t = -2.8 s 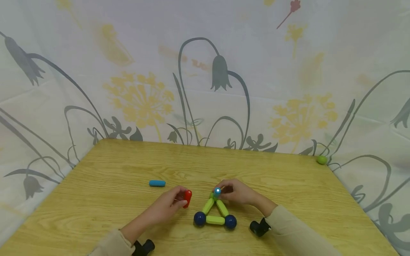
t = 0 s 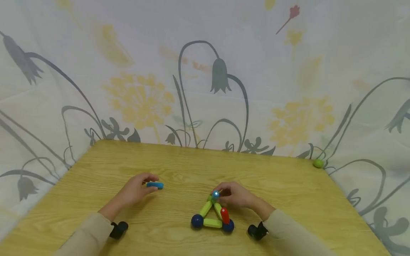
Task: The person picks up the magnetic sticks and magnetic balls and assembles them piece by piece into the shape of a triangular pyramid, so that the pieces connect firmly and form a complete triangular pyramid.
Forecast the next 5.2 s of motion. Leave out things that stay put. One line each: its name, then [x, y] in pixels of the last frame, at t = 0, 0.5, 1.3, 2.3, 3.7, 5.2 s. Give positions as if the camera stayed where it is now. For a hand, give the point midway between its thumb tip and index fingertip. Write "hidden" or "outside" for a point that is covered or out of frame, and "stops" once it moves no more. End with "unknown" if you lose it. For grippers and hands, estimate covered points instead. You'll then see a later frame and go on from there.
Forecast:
blue magnetic stick: [155, 186] [155, 188] [185, 193] [207, 212] [204, 217] [205, 217]
green magnetic ball: [318, 164] [318, 164] [318, 164] [318, 164] [318, 164] [294, 164]
left hand: [161, 183] [158, 187] [186, 193] [209, 211] [205, 221] [206, 220]

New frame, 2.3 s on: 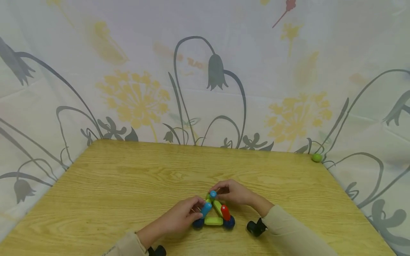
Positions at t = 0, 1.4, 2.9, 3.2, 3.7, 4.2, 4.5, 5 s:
green magnetic ball: [316, 158] [316, 158] [293, 160] [282, 167] [255, 185] [234, 198] [221, 205] [219, 204]
left hand: [208, 209] [204, 218] [205, 218] [206, 218] [209, 218] stops

